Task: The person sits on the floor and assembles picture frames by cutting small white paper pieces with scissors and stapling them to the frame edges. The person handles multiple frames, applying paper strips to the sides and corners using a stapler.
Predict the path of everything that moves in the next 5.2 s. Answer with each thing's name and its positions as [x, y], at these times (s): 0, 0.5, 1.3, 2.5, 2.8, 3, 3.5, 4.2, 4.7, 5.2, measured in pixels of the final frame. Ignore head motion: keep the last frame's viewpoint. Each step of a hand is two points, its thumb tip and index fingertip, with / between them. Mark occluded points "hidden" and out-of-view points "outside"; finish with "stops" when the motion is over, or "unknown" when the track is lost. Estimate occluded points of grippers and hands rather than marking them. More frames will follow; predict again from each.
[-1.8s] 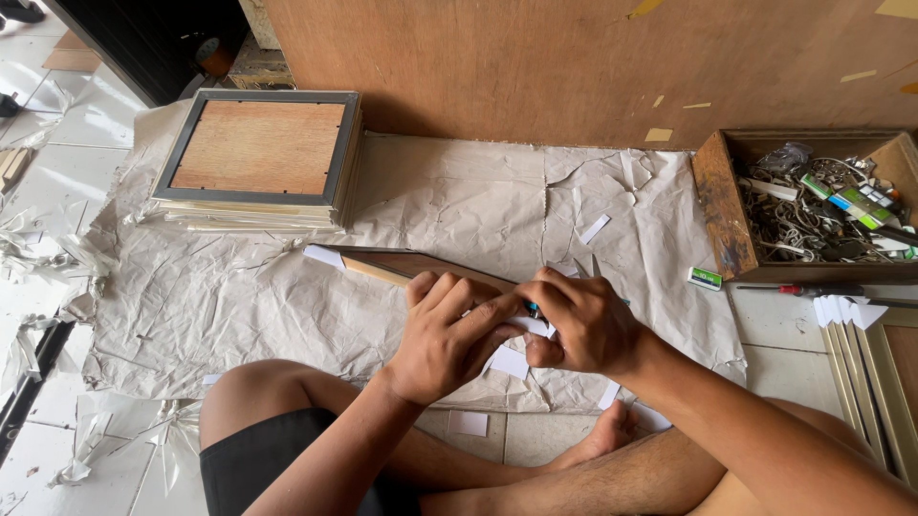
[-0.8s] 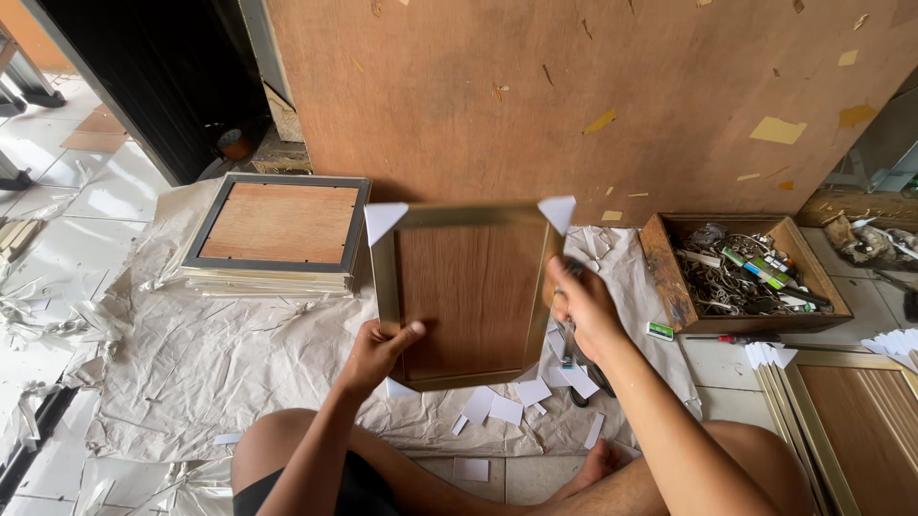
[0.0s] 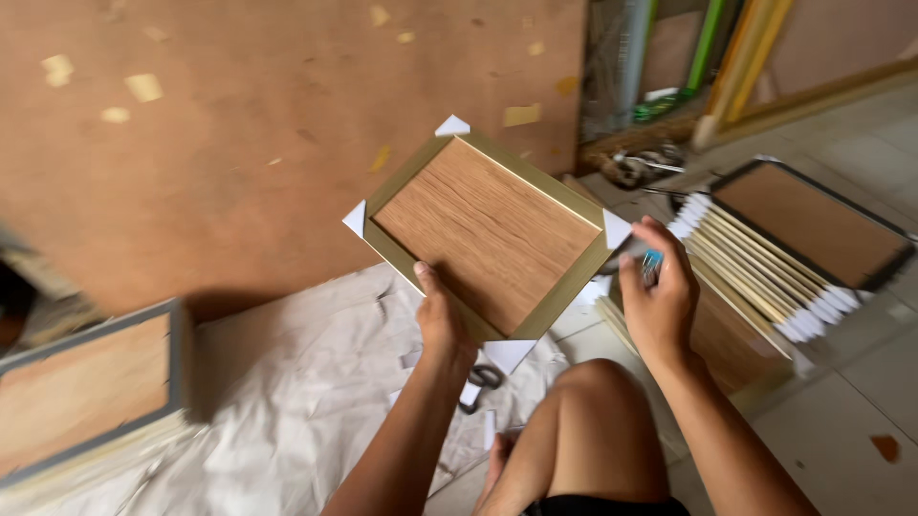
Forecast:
gold picture frame with white paper corners: [485, 239] [741, 275] [713, 334] [651, 298] stops
blue and silver stapler: [651, 267] [833, 365] [772, 433] [205, 388] [171, 393] [173, 383] [146, 293] [429, 373] [440, 363] [470, 347]
gold picture frame with plain corners: [83, 394] [83, 394] [83, 394] [83, 394] [63, 377] [67, 371] [75, 383] [290, 407] [325, 381] [356, 391]
left hand: [420, 257]/[455, 287] [749, 239]/[723, 250] [716, 365]/[676, 367] [62, 509]/[97, 461] [88, 463]/[115, 436] [101, 443]/[122, 424] [54, 492]/[81, 466] [187, 463]/[210, 473] [242, 432]/[262, 440] [270, 424]/[270, 445]
right hand: [629, 257]/[635, 227] [808, 339]/[815, 344] [782, 391]/[787, 396] [205, 403]/[204, 392] [187, 408]/[161, 380] [194, 390]/[166, 377] [118, 317]/[125, 299] [386, 342]/[402, 347] [436, 376]/[432, 364] [459, 356]/[459, 339]

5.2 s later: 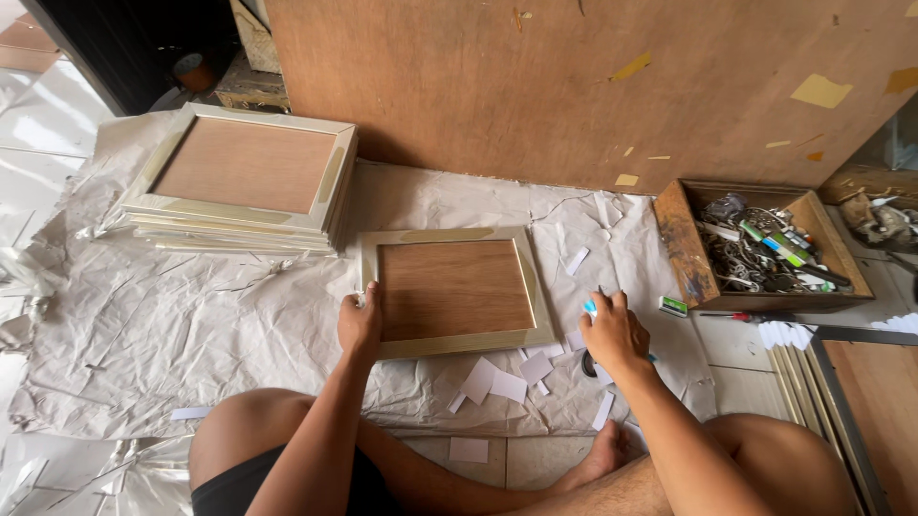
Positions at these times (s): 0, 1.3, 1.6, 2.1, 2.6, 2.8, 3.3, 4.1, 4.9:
blue and silver stapler: [597, 312] hidden [627, 339] stops
clear plastic film strips: hidden [374, 266] [386, 276] [401, 288] [411, 297] [415, 297] [431, 297] [521, 310] [482, 332]
left hand: [375, 282]/[362, 299] [383, 263]/[386, 285] [382, 293]/[408, 296] [418, 294]/[427, 319] [435, 315]/[434, 336] [441, 316]/[440, 336] [447, 296]/[458, 315] [502, 337]/[494, 352] [479, 325]/[506, 340]
right hand: [586, 316]/[592, 298] [477, 244]/[490, 229] [458, 254]/[459, 237] [522, 353]/[519, 328] [523, 328]/[520, 326] [522, 338]/[518, 319] [455, 324]/[460, 314] [523, 291]/[516, 310] [446, 370]/[464, 388]

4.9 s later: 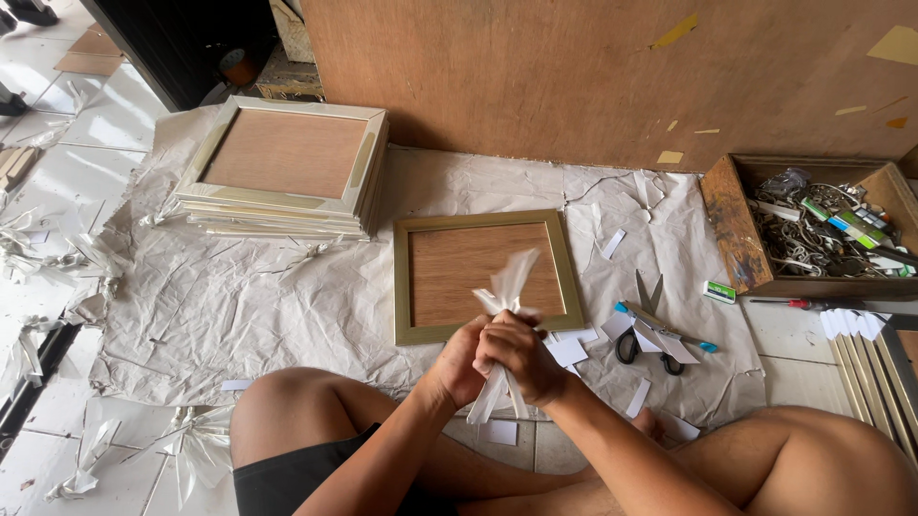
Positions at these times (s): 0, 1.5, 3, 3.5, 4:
clear plastic film strips: [503, 315] [489, 304] [501, 309] [500, 304] hidden
left hand: [502, 309]/[529, 325] [497, 316]/[491, 308] [496, 314]/[496, 296] [476, 290]/[475, 294] [470, 302]/[463, 284]
right hand: [466, 353]/[485, 372] [497, 291]/[500, 307] [511, 318]/[506, 294] [512, 303]/[516, 298] [502, 288]/[500, 258]

